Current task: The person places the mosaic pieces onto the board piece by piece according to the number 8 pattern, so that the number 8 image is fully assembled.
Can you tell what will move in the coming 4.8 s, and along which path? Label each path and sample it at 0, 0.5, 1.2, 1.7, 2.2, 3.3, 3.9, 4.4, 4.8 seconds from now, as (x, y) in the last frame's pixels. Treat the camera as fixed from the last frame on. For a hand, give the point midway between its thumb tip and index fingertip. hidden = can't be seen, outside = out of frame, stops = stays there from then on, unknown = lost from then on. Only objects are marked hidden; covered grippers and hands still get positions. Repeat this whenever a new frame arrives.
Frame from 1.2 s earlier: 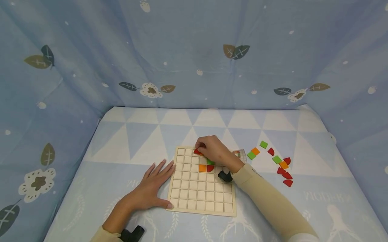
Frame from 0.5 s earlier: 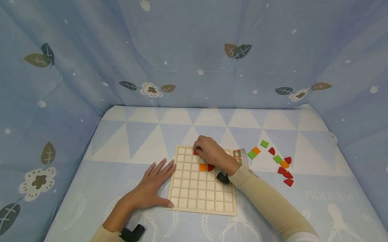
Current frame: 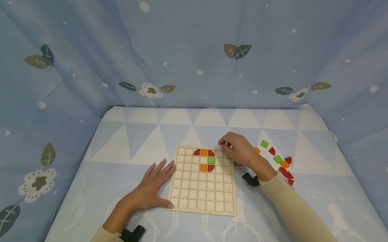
green square tile: (252, 155) (252, 155) (253, 155) (255, 156) (248, 153) (196, 156) stops
right hand: (218, 145) (250, 148) (252, 155) (253, 158) (248, 152) (194, 153) (194, 157) (201, 159) (229, 152)

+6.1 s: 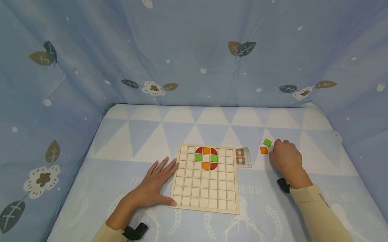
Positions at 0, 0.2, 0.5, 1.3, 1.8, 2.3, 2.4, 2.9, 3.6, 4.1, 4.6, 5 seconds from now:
red quarter-circle tile: (275, 151) (275, 151) (275, 151) (273, 162) (274, 159) (275, 159) (268, 160) (227, 156) (198, 165) stops
right hand: (276, 152) (278, 151) (279, 152) (274, 166) (275, 164) (272, 162) (267, 161) (227, 156) (197, 163) stops

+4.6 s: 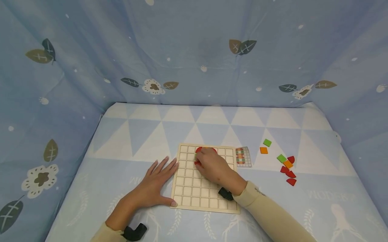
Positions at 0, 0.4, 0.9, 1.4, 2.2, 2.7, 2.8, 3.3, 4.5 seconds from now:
orange square tile: (288, 164) (288, 164) (288, 164) hidden hidden (288, 163) (287, 163) (285, 163) (224, 162)
right hand: (195, 165) (196, 165) (216, 164) (256, 161) (284, 159) (290, 166) (290, 167) (288, 164) (225, 162)

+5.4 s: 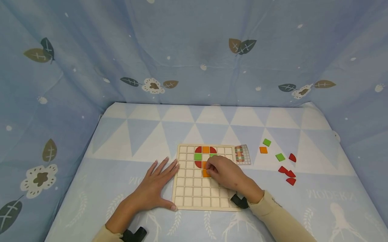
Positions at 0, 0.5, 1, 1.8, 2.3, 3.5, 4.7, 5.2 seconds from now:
red quarter-circle tile: (293, 157) (293, 157) (293, 157) hidden hidden (285, 157) (214, 172) (214, 173)
right hand: (205, 171) (204, 172) (206, 173) (262, 148) (293, 155) (285, 159) (213, 171) (213, 172)

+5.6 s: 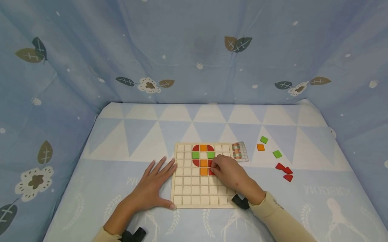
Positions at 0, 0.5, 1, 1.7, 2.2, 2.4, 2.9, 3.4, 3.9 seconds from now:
green square tile: (277, 154) (277, 154) (277, 154) (276, 154) (278, 154) (277, 154) (275, 154) (254, 154) (224, 171)
right hand: (210, 171) (210, 172) (232, 164) (276, 156) (278, 157) (279, 158) (278, 157) (257, 156) (225, 172)

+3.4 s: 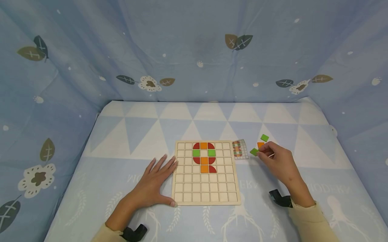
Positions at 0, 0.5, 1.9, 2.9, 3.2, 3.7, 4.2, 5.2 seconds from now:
green square tile: (255, 152) (224, 169) (213, 178) stops
red quarter-circle tile: (288, 168) (288, 168) (288, 168) hidden hidden (288, 169) (286, 166) (243, 173)
right hand: (257, 154) (225, 170) (212, 177) (263, 159) (282, 165) (289, 170) (287, 168) (242, 173)

